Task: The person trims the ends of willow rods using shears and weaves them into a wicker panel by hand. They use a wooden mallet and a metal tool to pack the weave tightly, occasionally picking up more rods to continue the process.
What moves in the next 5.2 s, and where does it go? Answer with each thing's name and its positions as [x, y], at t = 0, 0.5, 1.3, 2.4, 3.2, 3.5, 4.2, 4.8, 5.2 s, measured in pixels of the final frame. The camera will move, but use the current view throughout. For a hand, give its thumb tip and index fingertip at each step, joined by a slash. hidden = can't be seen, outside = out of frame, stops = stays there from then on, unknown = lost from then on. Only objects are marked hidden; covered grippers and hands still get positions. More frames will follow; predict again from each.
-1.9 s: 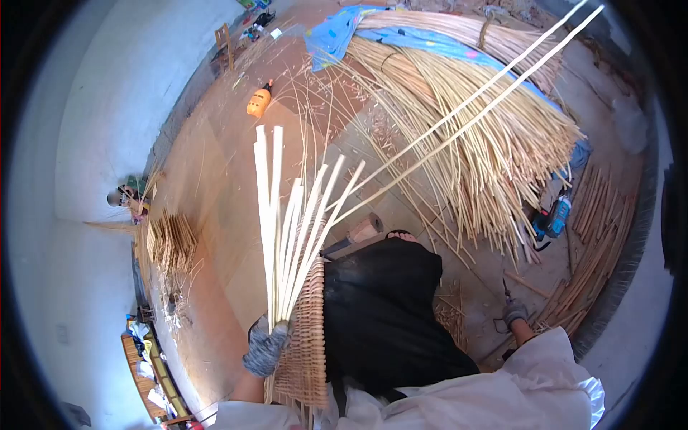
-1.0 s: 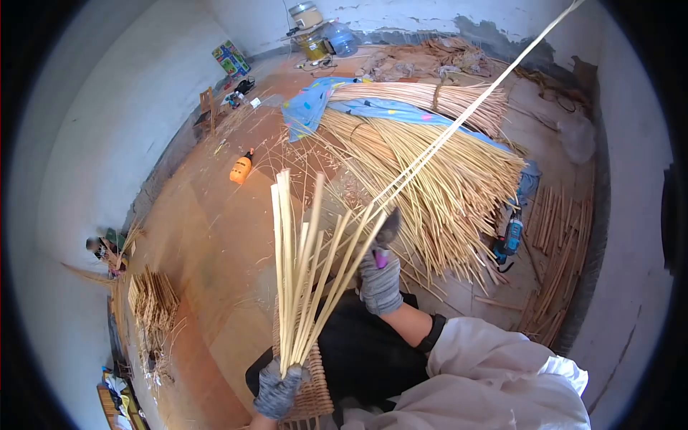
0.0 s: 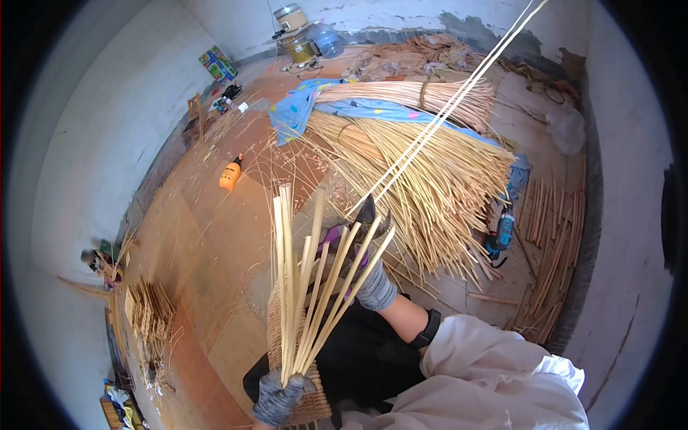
bundle of willow rods: [305, 296] [311, 299] [314, 305] [321, 305] [322, 311] [318, 321] [337, 305] [332, 307] [348, 313]
purple-handled shears: [360, 231] [346, 249] [336, 268] [320, 265] [326, 229] [295, 224] [317, 228] [327, 238] [311, 209]
left hand: [298, 375]/[303, 372] [305, 377]/[306, 373] [300, 381]/[315, 375] [301, 379]/[314, 370] [295, 385]/[316, 374] [292, 384]/[310, 375] [302, 379]/[317, 371] [300, 380]/[318, 376] [301, 380]/[321, 378]
right hand: [351, 256]/[328, 235] [333, 268]/[329, 260] [326, 277]/[312, 271] [340, 281]/[324, 274] [323, 236]/[302, 235] [300, 229]/[277, 227] [342, 257]/[319, 251] [334, 263]/[311, 255] [364, 274]/[338, 265]

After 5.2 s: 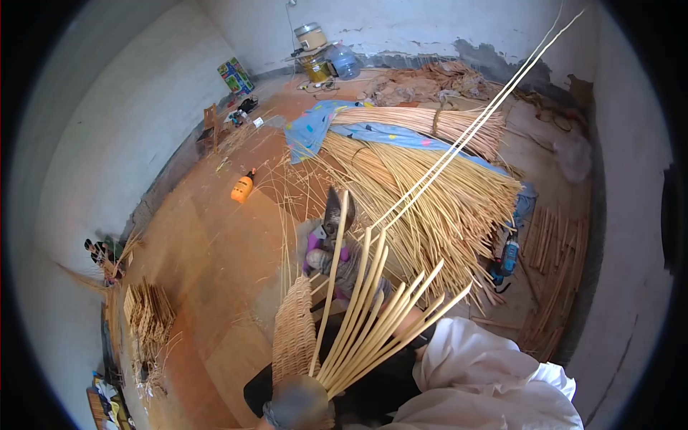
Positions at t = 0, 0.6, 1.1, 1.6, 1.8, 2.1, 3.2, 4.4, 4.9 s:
bundle of willow rods: [360, 328] [337, 304] [211, 316] [235, 359] [202, 318] [247, 304] [310, 293] [295, 287] [291, 293]
purple-handled shears: [333, 228] hidden hidden hidden hidden hidden hidden hidden [423, 356]
woven wicker panel: [294, 339] [294, 339] [294, 339] [294, 339] [301, 343] [292, 358] [294, 350] [311, 354] [315, 355]
single willow rod: hidden hidden hidden hidden hidden hidden [336, 284] [384, 319] [372, 307]
left hand: [311, 389]/[328, 389] [327, 372]/[317, 367] [169, 318]/[142, 292] [170, 331]/[183, 336] [269, 346]/[275, 354] [297, 348]/[300, 336] [321, 338]/[325, 335] [325, 335]/[316, 313] [313, 328]/[312, 315]
right hand: [379, 291]/[354, 282] [441, 341]/[449, 319] [260, 329]/[274, 309] [281, 390]/[282, 371] [329, 420]/[329, 409] [325, 370]/[323, 360] [329, 321]/[331, 323] [344, 329]/[354, 325] [359, 309]/[371, 313]

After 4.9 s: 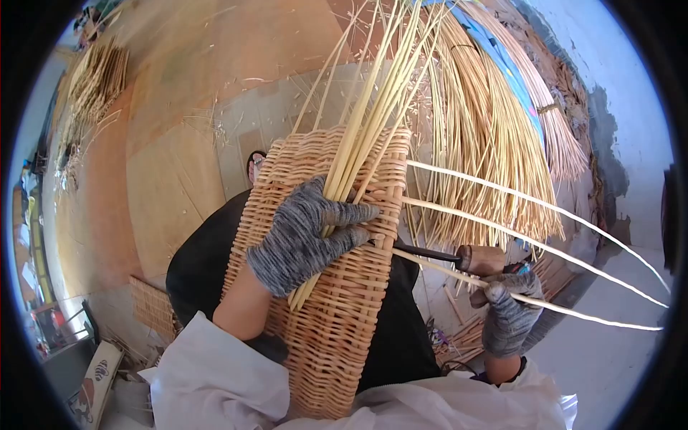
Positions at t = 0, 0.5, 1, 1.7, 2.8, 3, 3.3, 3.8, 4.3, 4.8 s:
bundle of willow rods: [360, 140] [354, 142] [356, 134] [342, 131] [359, 175] [349, 163] [346, 168] [341, 157] [341, 135] [370, 161]
woven wicker panel: [320, 269] [321, 271] [320, 275] [317, 273] [319, 259] [310, 255] [308, 256] [305, 251] [303, 250] [303, 291]
metal awl with wooden handle: [457, 258] [447, 255] [444, 251] [439, 345] [444, 318] [445, 300] [449, 276] [423, 253] [419, 258] [419, 264]
single willow rod: [516, 298] [519, 277] [530, 277] [514, 285] [505, 260] [500, 243] [488, 222] [482, 184] [494, 196] [551, 256]
left hand: [366, 236]/[372, 206] [363, 240]/[367, 210] [362, 239]/[366, 210] [342, 230]/[352, 207] [367, 331]/[365, 235] [363, 326]/[358, 233] [374, 318]/[364, 232] [375, 307]/[362, 219] [374, 307]/[360, 220] [365, 291]/[369, 244]
right hand: [496, 285]/[490, 291] [469, 278]/[491, 270] [461, 268]/[479, 262] [455, 367]/[447, 341] [449, 349]/[437, 311] [460, 321]/[440, 293] [466, 290]/[442, 262] [457, 250]/[424, 236] [428, 272]/[405, 249] [427, 259]/[427, 245]

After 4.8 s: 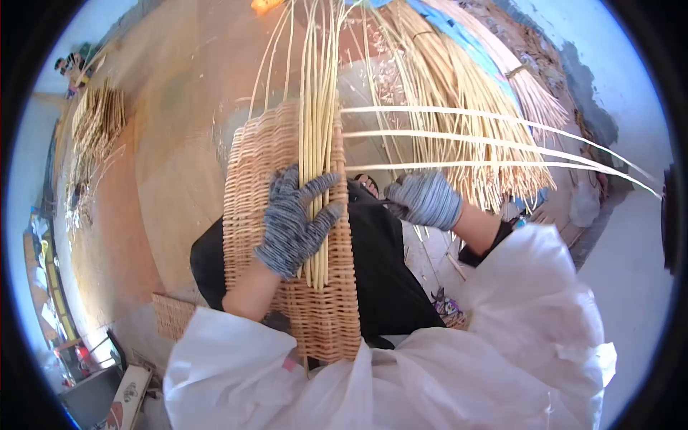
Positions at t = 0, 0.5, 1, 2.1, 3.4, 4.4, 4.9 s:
bundle of willow rods: [318, 124] [350, 104] [298, 133] [309, 142] [304, 128] [315, 149] [318, 154]
woven wicker panel: [290, 231] [355, 249] [310, 214] [306, 210] [315, 192] [308, 193] [304, 193]
metal awl with wooden handle: [387, 204] [415, 217] [415, 217] [405, 211] [411, 253] [418, 245] [413, 227]
single willow rod: [495, 163] [565, 203] [478, 186] [459, 170] [471, 146] [447, 146] [420, 128]
single willow rod: hidden hidden [489, 251] [455, 221] [474, 190] [453, 190] [441, 163]
left hand: [337, 223]/[330, 182] [335, 252]/[315, 197] [322, 207]/[325, 178] [337, 221]/[334, 193] [322, 216]/[311, 172] [338, 269]/[332, 191] [350, 261]/[336, 191]
right hand: [390, 197]/[389, 187] [326, 182]/[332, 192] [471, 255]/[460, 253] [405, 224]/[399, 199] [403, 262]/[398, 239] [432, 257]/[404, 234] [424, 230]/[397, 214]

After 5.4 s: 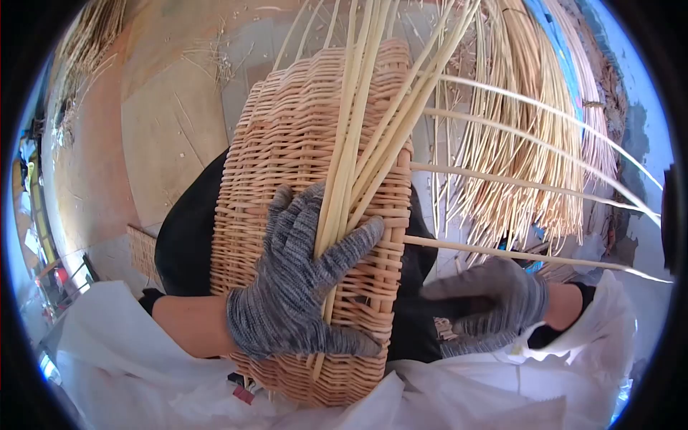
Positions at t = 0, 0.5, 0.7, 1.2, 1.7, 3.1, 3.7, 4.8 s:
bundle of willow rods: [358, 150] [381, 141] [424, 242] [389, 174] [376, 166] [381, 171] [382, 172] hidden
woven wicker panel: [312, 220] [308, 263] [320, 340] [336, 285] [334, 262] [348, 239] [345, 243] hidden
metal awl with wooden handle: [446, 307] [443, 286] [478, 366] [478, 366] [482, 336] [466, 363] [469, 366] [462, 309]
single willow rod: [532, 185] [594, 280] [594, 325] [576, 269] [565, 254] [572, 230] [576, 233] hidden
single willow rod: [537, 258] [569, 314] [562, 357] [549, 315] [544, 303] [549, 274] [553, 277] hidden
single willow rod: hidden hidden hidden [524, 357] [528, 344] [532, 311] [537, 313] hidden
left hand: [368, 347]/[375, 229] [345, 253]/[370, 219] [382, 349]/[402, 320] [378, 316]/[393, 242] [376, 339]/[388, 248] [358, 350]/[389, 254] [365, 350]/[392, 250] unknown
right hand: [461, 328]/[428, 298] [452, 275]/[452, 258] [449, 342]/[448, 286] [520, 356]/[502, 339] [469, 341]/[482, 335] [452, 376]/[450, 335] [467, 381]/[466, 347] [467, 332]/[452, 300]

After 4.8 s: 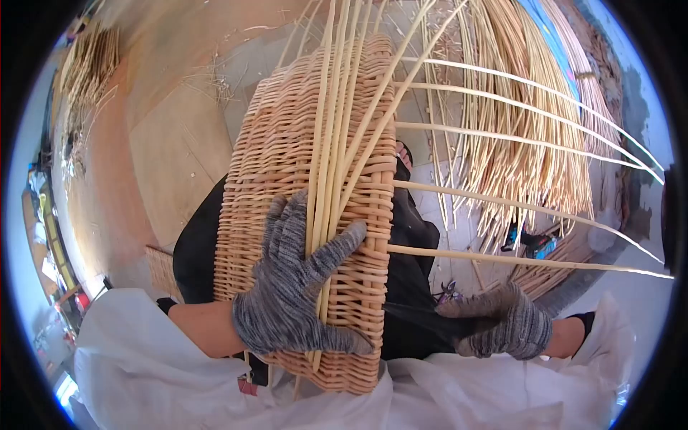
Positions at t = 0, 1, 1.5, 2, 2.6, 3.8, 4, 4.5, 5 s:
bundle of willow rods: hidden [350, 186] [348, 164] [545, 252] hidden [183, 110] [191, 102] [221, 118] [217, 128]
woven wicker panel: hidden [302, 284] [305, 291] [303, 374] [364, 293] [285, 242] [295, 235] [312, 208] [311, 222]
metal awl with wooden handle: [451, 322] [437, 343] [479, 329] stops
single willow rod: hidden [608, 266] [614, 262] [642, 329] [630, 253] [599, 232] [594, 224] [600, 197] [602, 200]
single willow rod: hidden [561, 300] [588, 312] [606, 367] [607, 295] [578, 281] [567, 266] [581, 248] [582, 254]
single willow rod: hidden [530, 330] [602, 331] [608, 376] [605, 324] [580, 316] [574, 303] [592, 285] [587, 288]
single willow rod: hidden hidden hidden [586, 346] [591, 396] [580, 303] [589, 291] [617, 280] [615, 305]
right hand: [461, 343]/[443, 312] [452, 365]/[440, 351] [383, 427]/[396, 400] [443, 418]/[437, 375] [493, 408]/[488, 390] [406, 337]/[397, 317] [404, 348]/[391, 330] [391, 353]/[382, 336] [388, 354]/[375, 335]

